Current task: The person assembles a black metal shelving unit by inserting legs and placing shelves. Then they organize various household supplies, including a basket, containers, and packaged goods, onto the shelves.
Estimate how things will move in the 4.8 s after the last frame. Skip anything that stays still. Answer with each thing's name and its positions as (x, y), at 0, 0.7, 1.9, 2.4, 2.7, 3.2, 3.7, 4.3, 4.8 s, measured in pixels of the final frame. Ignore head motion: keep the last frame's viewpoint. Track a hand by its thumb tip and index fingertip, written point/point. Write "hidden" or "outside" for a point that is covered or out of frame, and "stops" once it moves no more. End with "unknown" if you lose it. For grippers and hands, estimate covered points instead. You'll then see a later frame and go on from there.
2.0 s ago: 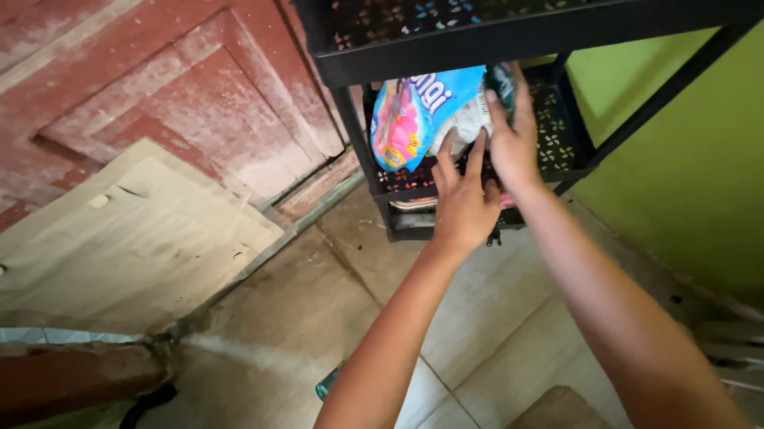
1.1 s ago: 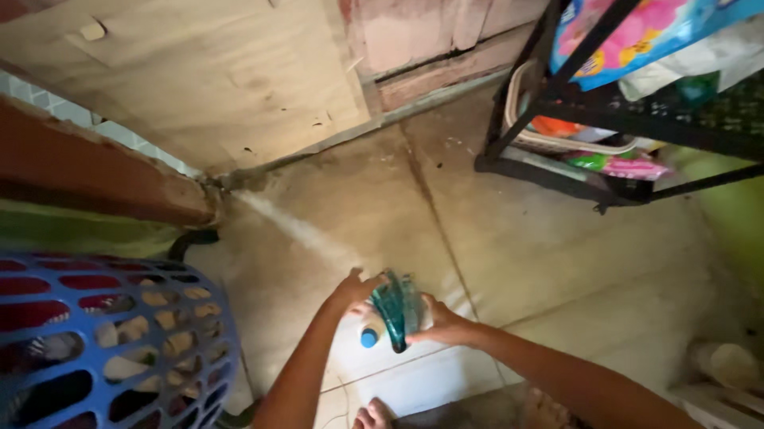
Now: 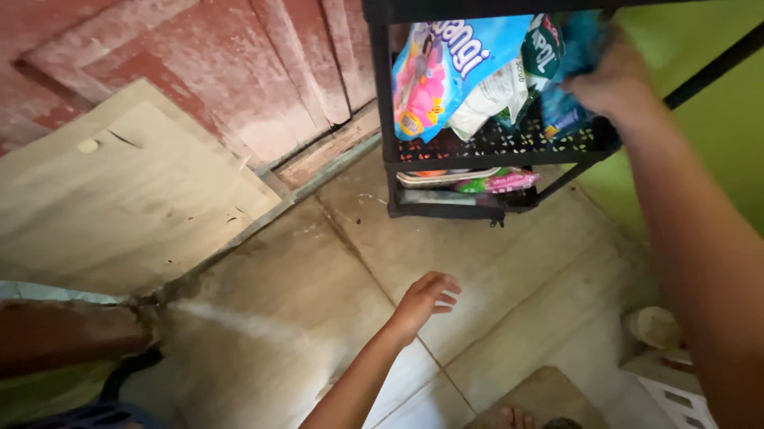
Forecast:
teal refill pouch: (571, 77) (547, 121) stops
white bottle with blue cap: hidden (338, 392) (641, 112) (609, 111) (622, 43) (596, 40) (569, 71) stops
left hand: (444, 281)/(454, 284) (354, 406)/(349, 356) (391, 335)/(411, 298) (389, 347)/(411, 314) (399, 345)/(414, 322) (410, 345)/(418, 330) (402, 327)/(404, 303) (123, 401)/(63, 304) unknown
right hand: (564, 87)/(590, 65) (449, 285)/(443, 256) (594, 132)/(667, 100) (579, 130)/(645, 102) (610, 62)/(676, 21) (576, 61)/(628, 8) (578, 102)/(626, 54) (122, 220)/(120, 224) outside

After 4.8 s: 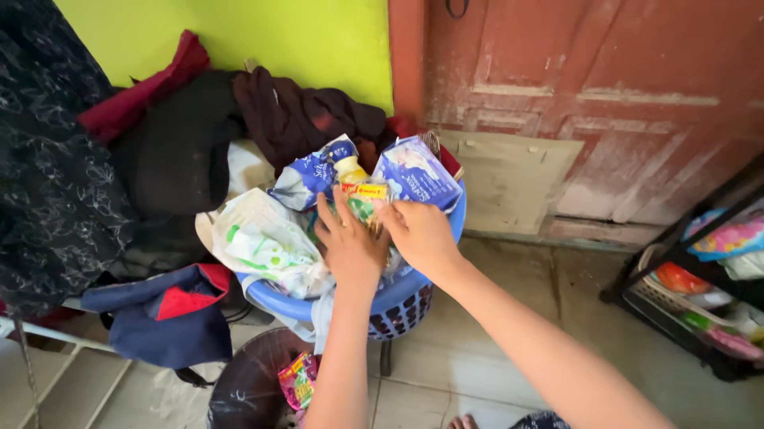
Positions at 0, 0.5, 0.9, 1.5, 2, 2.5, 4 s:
yellow sachet pack: (365, 203) (478, 129) (749, 258) outside outside stops
purple sanitary pad pack: (418, 174) (418, 174) (418, 174) (418, 174) (418, 174) (418, 174) outside
left hand: (387, 226)/(341, 184) (468, 170)/(451, 116) (696, 281)/(688, 214) (672, 341)/(663, 318) (638, 249)/(656, 257) (549, 224)/(546, 212) (510, 200)/(495, 182)
right hand: (387, 205)/(389, 220) (466, 175)/(459, 145) (748, 254)/(739, 244) outside (664, 269)/(669, 255) (596, 215)/(587, 214) outside

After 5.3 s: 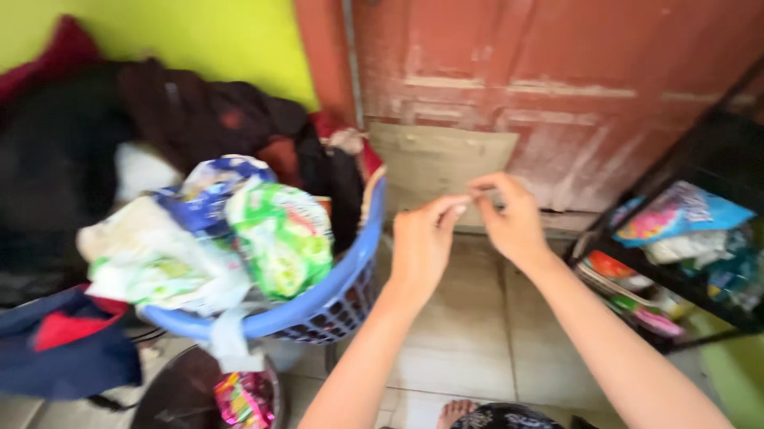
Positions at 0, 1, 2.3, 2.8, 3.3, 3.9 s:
green and blue soft packets: (257, 224) (419, 142) outside outside outside hidden
left hand: (458, 208)/(459, 192) (382, 154)/(372, 124) outside outside (559, 164)/(541, 184) (186, 257)/(96, 244)
right hand: (478, 195)/(477, 182) (449, 147)/(448, 131) outside outside (578, 189)/(579, 176) (243, 264)/(274, 234)

